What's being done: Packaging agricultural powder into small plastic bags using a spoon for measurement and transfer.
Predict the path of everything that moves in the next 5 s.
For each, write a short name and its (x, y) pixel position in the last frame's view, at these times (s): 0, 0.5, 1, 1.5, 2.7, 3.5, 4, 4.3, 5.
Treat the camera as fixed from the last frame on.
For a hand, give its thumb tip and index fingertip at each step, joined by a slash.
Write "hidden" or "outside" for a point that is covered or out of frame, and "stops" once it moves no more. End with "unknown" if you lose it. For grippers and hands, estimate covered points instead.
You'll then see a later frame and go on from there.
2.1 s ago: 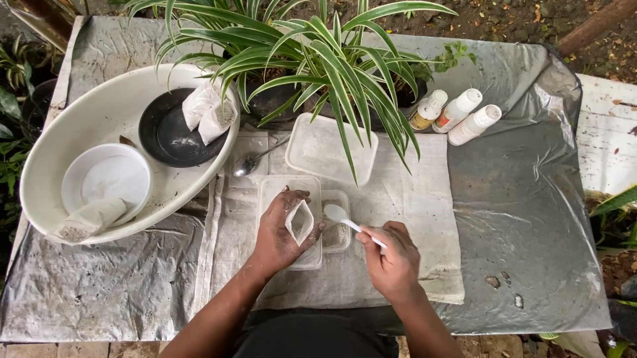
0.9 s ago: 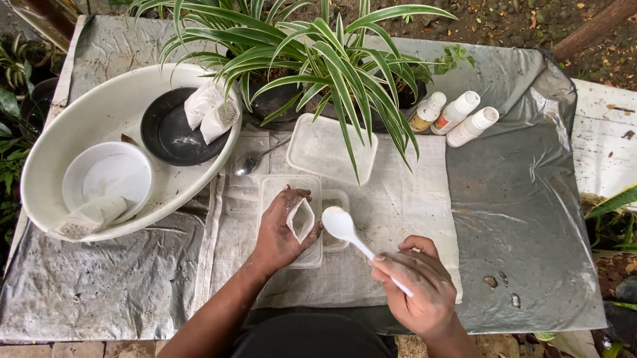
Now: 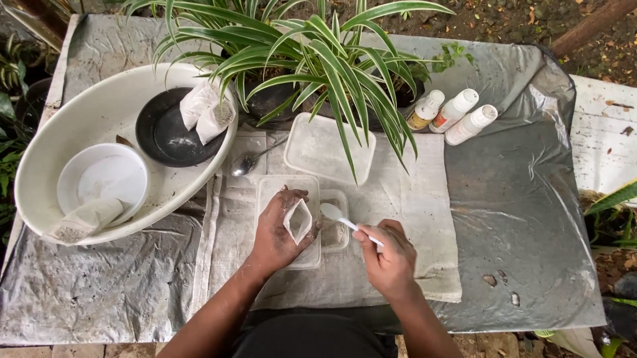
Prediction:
white plastic spoon: (349, 224) (346, 217) (348, 224) (343, 253) (345, 227) (346, 204) (347, 203) (356, 199) (373, 213)
right hand: (360, 235)/(359, 226) (352, 225)/(354, 218) (348, 235)/(348, 228) (352, 278)/(355, 266) (349, 238)/(349, 231) (353, 206)/(350, 211) (355, 196)/(354, 200) (370, 195)/(365, 197) (411, 206)/(394, 209)

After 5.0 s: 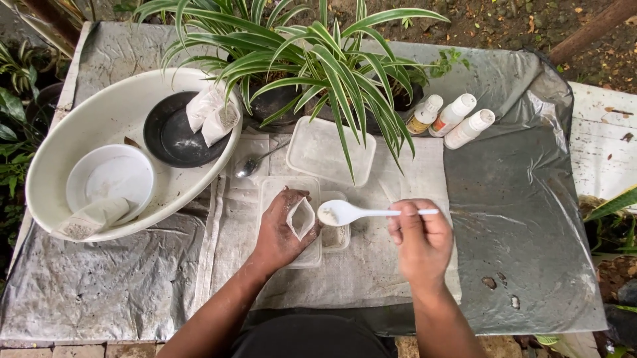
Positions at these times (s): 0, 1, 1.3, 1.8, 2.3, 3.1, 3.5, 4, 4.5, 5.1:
white plastic spoon: (372, 213) (379, 222) (357, 211) (353, 211) (373, 212) (331, 233) (352, 209) (351, 208) (376, 212) (363, 227)
right hand: (409, 206)/(393, 209) (405, 235)/(395, 227) (371, 214)/(363, 213) (365, 210)/(358, 212) (400, 208)/(388, 212) (352, 248)/(338, 240) (369, 213)/(361, 211) (366, 207)/(357, 208) (407, 209)/(394, 210) (386, 240)/(380, 236)

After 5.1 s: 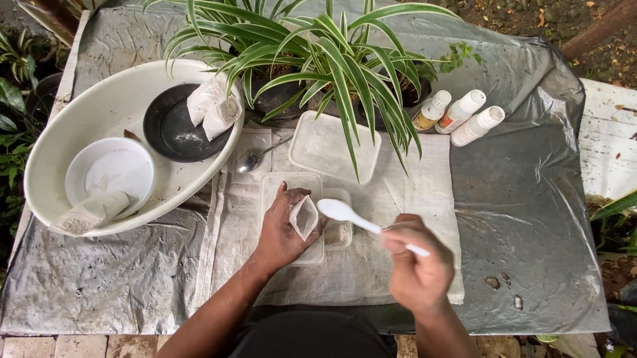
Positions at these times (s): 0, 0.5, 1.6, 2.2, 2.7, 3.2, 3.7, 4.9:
white plastic spoon: (368, 226) (355, 205) (372, 218) (353, 207) (382, 206) (321, 233) (355, 199) (333, 223)
right hand: (391, 240)/(385, 236) (371, 207)/(363, 206) (397, 232)/(389, 226) (369, 204)/(361, 206) (413, 200)/(399, 205) (333, 245)/(321, 237) (371, 200)/(362, 200) (355, 233)/(341, 225)

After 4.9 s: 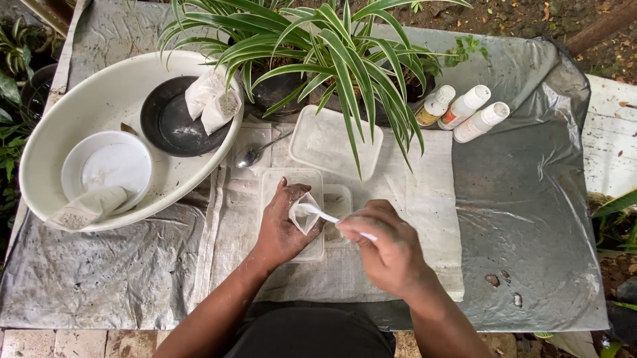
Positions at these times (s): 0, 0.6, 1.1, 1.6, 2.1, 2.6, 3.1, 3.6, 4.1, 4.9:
white plastic spoon: (334, 220) (340, 197) (347, 192) (359, 192) (362, 194) (372, 201) (372, 222) (356, 200) (357, 200) (325, 228)
right hand: (357, 230)/(342, 222) (341, 199)/(341, 201) (344, 190)/(351, 194) (367, 185)/(363, 192) (375, 181)/(369, 190) (406, 188)/(390, 196) (395, 232)/(388, 229) (372, 199)/(364, 199) (375, 195)/(367, 198) (340, 241)/(328, 233)

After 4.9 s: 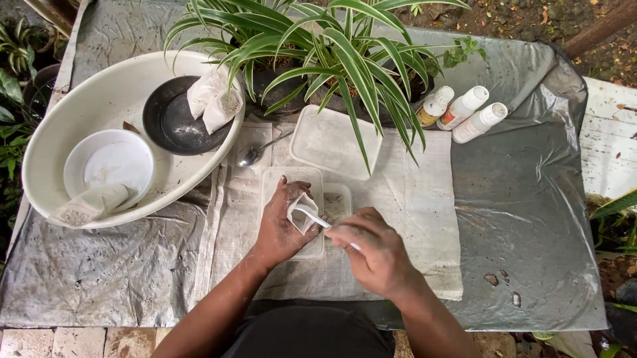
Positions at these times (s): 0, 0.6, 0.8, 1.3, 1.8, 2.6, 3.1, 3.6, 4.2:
white plastic spoon: (325, 225) (355, 199) (357, 200) (378, 199) (322, 224) (353, 203) (380, 201) (335, 229) (356, 198)
right hand: (341, 238)/(328, 230) (370, 198)/(363, 199) (373, 198)/(365, 200) (406, 194)/(394, 197) (331, 242)/(323, 232) (367, 202)/(360, 204) (408, 197)/(396, 201) (351, 243)/(342, 234) (369, 198)/(361, 197)

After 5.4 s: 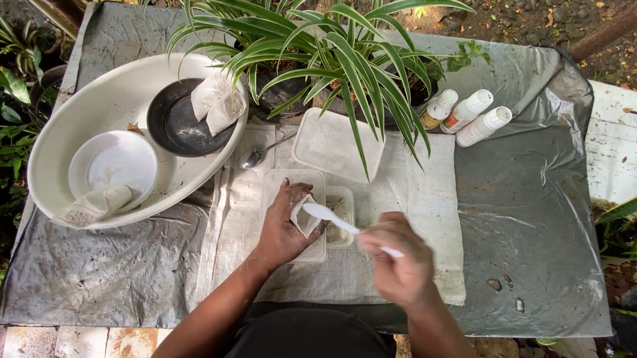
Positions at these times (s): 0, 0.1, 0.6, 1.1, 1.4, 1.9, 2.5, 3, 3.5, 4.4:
white plastic spoon: (349, 228) (376, 221) (358, 203) (358, 204) (381, 201) (330, 229) (354, 208) (354, 210) (386, 207) (357, 204)
right hand: (371, 242)/(362, 236) (403, 233)/(396, 230) (374, 200)/(366, 201) (373, 198)/(364, 201) (406, 196)/(395, 199) (345, 237)/(333, 232) (367, 206)/(359, 206) (371, 204)/(361, 206) (417, 205)/(406, 203) (371, 206)/(364, 202)

